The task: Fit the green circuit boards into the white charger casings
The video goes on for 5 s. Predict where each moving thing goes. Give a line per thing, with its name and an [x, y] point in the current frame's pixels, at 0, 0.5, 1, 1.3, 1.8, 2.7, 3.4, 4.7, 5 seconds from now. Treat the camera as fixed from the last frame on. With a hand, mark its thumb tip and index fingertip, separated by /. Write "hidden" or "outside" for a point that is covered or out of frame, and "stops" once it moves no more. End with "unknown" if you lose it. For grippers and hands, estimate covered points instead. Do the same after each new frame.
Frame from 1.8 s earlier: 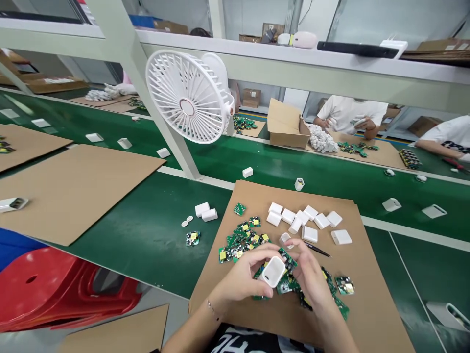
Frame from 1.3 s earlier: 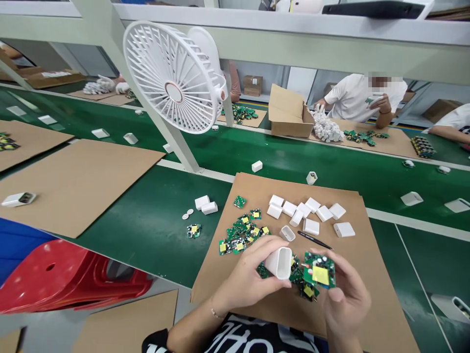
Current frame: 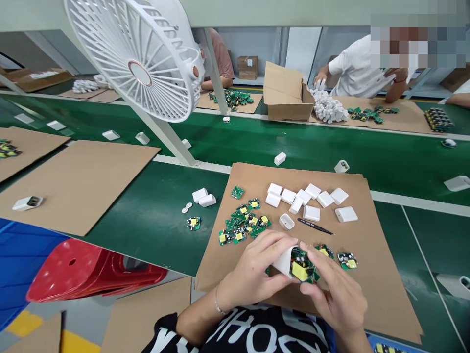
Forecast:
white charger casing: [284, 261] [285, 262] [286, 263] [286, 263] [291, 258] [273, 148] [415, 165] stops
white charger casing: [280, 158] [280, 158] [280, 158] [280, 158] [280, 158] [328, 162] [229, 222] [270, 266] [272, 263]
green circuit board: [303, 266] [305, 263] [307, 263] [304, 261] [304, 254] [278, 143] [317, 161] stops
left hand: [301, 275]/[304, 245] [301, 276]/[304, 247] [302, 273]/[308, 248] [302, 276]/[307, 247] [293, 264]/[307, 256] [280, 150]/[279, 144] [243, 226]/[235, 220] [264, 253]/[272, 251] [271, 256]/[272, 249]
right hand: [303, 285]/[308, 251] [308, 283]/[310, 251] [305, 284]/[309, 251] [298, 279]/[302, 245] [294, 251]/[277, 238] [324, 170]/[328, 160] [270, 222]/[259, 217] [307, 277]/[307, 249] [295, 280]/[300, 251]

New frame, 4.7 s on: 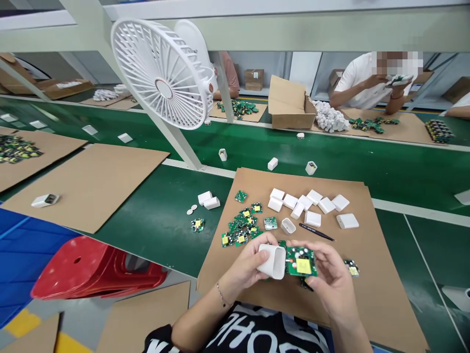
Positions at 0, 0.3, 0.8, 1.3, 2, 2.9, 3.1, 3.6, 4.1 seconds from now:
white charger casing: [272, 261] [273, 258] [279, 260] [283, 263] [289, 267] [308, 176] [310, 169] [324, 162] [324, 162]
white charger casing: [272, 164] [272, 164] [272, 164] [272, 164] [272, 164] [337, 170] [336, 167] [342, 178] [238, 229]
green circuit board: [300, 261] [299, 260] [304, 260] [308, 263] [306, 267] hidden hidden hidden [339, 170]
left hand: [266, 252]/[274, 252] [272, 255]/[273, 250] [275, 256]/[276, 251] [277, 259]/[279, 253] [279, 268]/[282, 249] [293, 173]/[300, 175] [307, 172]/[309, 164] [327, 182]/[331, 161] [244, 234]/[242, 218]
right hand: [306, 276]/[307, 249] [295, 279]/[300, 251] [297, 278]/[299, 253] [295, 286]/[305, 259] [283, 282]/[279, 244] [328, 167]/[332, 167] [330, 167]/[334, 165] [336, 183]/[336, 182] [270, 225]/[259, 222]

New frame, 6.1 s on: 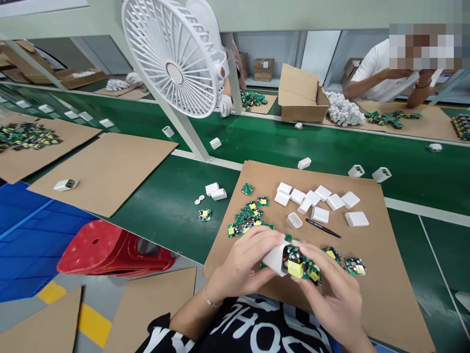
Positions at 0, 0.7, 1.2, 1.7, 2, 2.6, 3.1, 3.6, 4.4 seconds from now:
white charger casing: [275, 258] [290, 263] [288, 213] [306, 162] [295, 141] [384, 159] stops
white charger casing: [304, 163] [304, 163] [304, 163] [341, 162] [352, 168] [255, 184] [225, 228] [216, 239] [239, 245]
green circuit board: [295, 262] [297, 262] [296, 191] [296, 154] [296, 140] [388, 156] stops
green circuit board: hidden hidden hidden hidden hidden hidden [258, 203] [234, 241] [251, 245]
left hand: [283, 266]/[291, 242] [290, 267]/[295, 248] [278, 228]/[279, 212] [271, 174]/[287, 177] [293, 151]/[292, 143] [262, 196]/[256, 180] [242, 232]/[239, 215] [258, 246]/[257, 223] [273, 260]/[268, 232]
right hand: [298, 271]/[296, 250] [293, 263]/[275, 234] [313, 206]/[311, 199] [333, 162]/[338, 161] [341, 180]/[338, 172] [263, 200]/[263, 192] [266, 207]/[262, 194] [270, 245]/[258, 222] [267, 240]/[255, 226]

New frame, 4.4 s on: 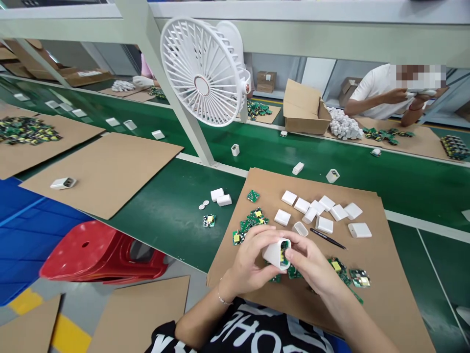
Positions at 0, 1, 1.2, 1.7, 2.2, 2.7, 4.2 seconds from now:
white charger casing: [278, 253] [291, 183] [288, 161] [300, 165] stops
white charger casing: [297, 169] [297, 169] [297, 169] [304, 168] [227, 227] [250, 248] [312, 263]
green circuit board: [284, 254] [288, 167] [289, 161] [301, 163] stops
green circuit board: hidden hidden hidden hidden hidden [280, 239] [314, 266]
left hand: [288, 269]/[284, 241] [281, 181]/[283, 179] [291, 160]/[288, 154] [300, 181]/[295, 170] [238, 229]/[236, 219] [260, 254]/[273, 233] [292, 249]/[290, 261]
right hand: [284, 249]/[268, 234] [342, 229]/[329, 223] [328, 180]/[331, 177] [292, 191]/[298, 169] [251, 210]/[253, 206] [280, 237]/[279, 225] [311, 278]/[316, 249]

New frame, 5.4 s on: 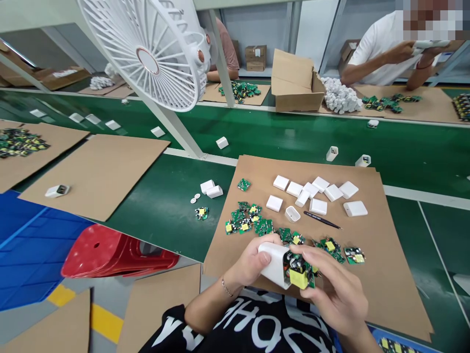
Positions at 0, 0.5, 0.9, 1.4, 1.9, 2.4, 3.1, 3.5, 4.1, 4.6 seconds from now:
white charger casing: [274, 264] [278, 257] [278, 255] [286, 264] [298, 252] [282, 197] [287, 162] [289, 141] stops
white charger casing: [222, 142] [222, 142] [222, 142] [222, 142] [222, 142] [222, 142] [222, 142] [313, 133] [300, 257] [283, 267]
green circuit board: [300, 272] [300, 266] [294, 259] [290, 267] [291, 253] hidden hidden hidden [289, 145] [289, 145]
green circuit board: hidden hidden hidden hidden hidden hidden hidden hidden [308, 243] [305, 265]
left hand: [270, 253]/[273, 258] [270, 249]/[275, 256] [269, 240]/[277, 250] [271, 240]/[285, 250] [286, 252]/[292, 237] [272, 188]/[277, 194] [273, 146]/[271, 139] [295, 152]/[293, 152] [298, 270]/[306, 253] [273, 272]/[295, 253]
right hand: [300, 289]/[300, 252] [296, 282]/[299, 251] [289, 275]/[295, 241] [280, 271]/[269, 236] [305, 266]/[281, 224] [334, 240]/[308, 229] [336, 239]/[325, 232] [319, 247]/[316, 231] [319, 258]/[307, 237] [301, 276]/[307, 251]

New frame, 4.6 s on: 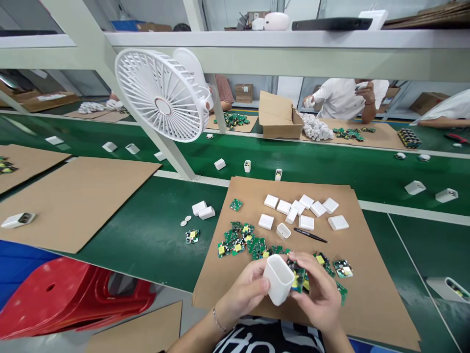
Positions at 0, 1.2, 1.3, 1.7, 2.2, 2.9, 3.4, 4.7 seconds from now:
white charger casing: [278, 278] [270, 275] [269, 274] [270, 277] [278, 275] [282, 254] [253, 196] [269, 172]
white charger casing: [220, 164] [220, 164] [220, 164] [220, 164] [220, 164] [220, 164] [220, 164] [205, 206]
green circuit board: [297, 277] [289, 273] [287, 273] [288, 277] [283, 282] [286, 248] hidden [269, 170]
left hand: [270, 284]/[289, 266] [270, 272]/[270, 276] [268, 266]/[269, 276] [271, 267]/[270, 278] [275, 278]/[281, 272] [277, 269]/[294, 263] [239, 195]/[252, 193] [211, 206]/[214, 200]
right hand: [295, 289]/[298, 262] [291, 288]/[287, 263] [289, 290]/[285, 264] [291, 294]/[285, 267] [277, 304]/[267, 259] [285, 255]/[285, 245] [295, 189]/[298, 186] [231, 202]/[230, 197]

